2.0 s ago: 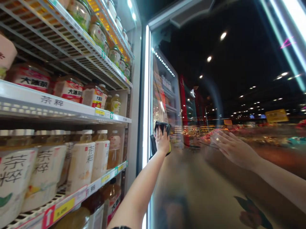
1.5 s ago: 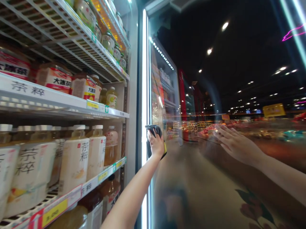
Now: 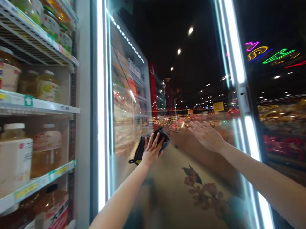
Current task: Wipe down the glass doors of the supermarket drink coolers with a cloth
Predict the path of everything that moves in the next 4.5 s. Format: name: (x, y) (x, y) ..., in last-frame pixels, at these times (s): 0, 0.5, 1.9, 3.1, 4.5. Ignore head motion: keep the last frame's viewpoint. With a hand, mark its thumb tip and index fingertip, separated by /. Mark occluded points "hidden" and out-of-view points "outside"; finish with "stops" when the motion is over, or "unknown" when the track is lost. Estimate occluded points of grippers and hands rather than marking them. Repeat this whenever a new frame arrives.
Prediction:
dark gray and yellow cleaning cloth: (150, 145) (164, 139) (189, 120) (224, 136) (211, 157)
left hand: (160, 149)/(164, 139) (172, 143)/(175, 131) (199, 122)/(198, 111) (232, 143)/(242, 136) (218, 167)/(229, 159)
right hand: (197, 133)/(187, 126) (203, 135)/(191, 128) (245, 137)/(228, 131) (268, 148)/(253, 144) (251, 150)/(235, 145)

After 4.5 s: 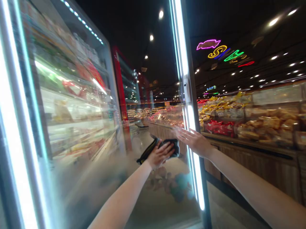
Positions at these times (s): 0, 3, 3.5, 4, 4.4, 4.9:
dark gray and yellow cleaning cloth: (162, 149) (54, 209) (84, 201) (98, 198) (111, 174) (118, 169)
left hand: (167, 157)/(175, 149) (62, 199)/(49, 194) (95, 195)/(92, 183) (107, 199)/(108, 185) (119, 179)/(119, 165) (125, 174)/(125, 161)

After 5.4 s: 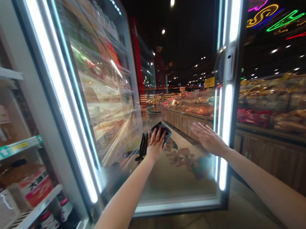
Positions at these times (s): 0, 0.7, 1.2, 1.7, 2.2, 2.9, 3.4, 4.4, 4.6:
dark gray and yellow cleaning cloth: (156, 137) (187, 153) (199, 150) (206, 153) (204, 160) (158, 161) (133, 170) (109, 183) (107, 171)
left hand: (162, 145)/(165, 134) (191, 157)/(199, 153) (205, 152)/(213, 149) (211, 152)/(219, 148) (208, 160)/(211, 155) (167, 169)/(171, 160) (142, 175)/(143, 163) (111, 175)/(102, 173) (113, 168)/(104, 164)
right hand: (202, 137)/(190, 129) (229, 141)/(213, 133) (237, 140)/(221, 133) (245, 148)/(228, 139) (244, 155)/(226, 146) (214, 164)/(201, 156) (184, 171)/(170, 164) (159, 167)/(151, 160) (159, 167)/(150, 160)

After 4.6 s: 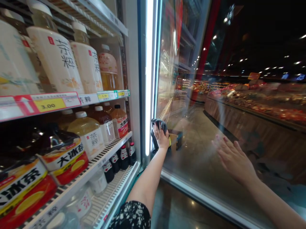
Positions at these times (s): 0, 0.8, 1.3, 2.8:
dark gray and yellow cleaning cloth: (160, 132) (143, 122) (143, 92) (195, 162)
left hand: (165, 132)/(159, 126) (148, 124)/(151, 114) (149, 95)/(152, 84) (200, 167)/(202, 158)
right hand: (221, 154)/(210, 142) (221, 154)/(209, 144) (221, 154)/(211, 142) (242, 182)/(240, 167)

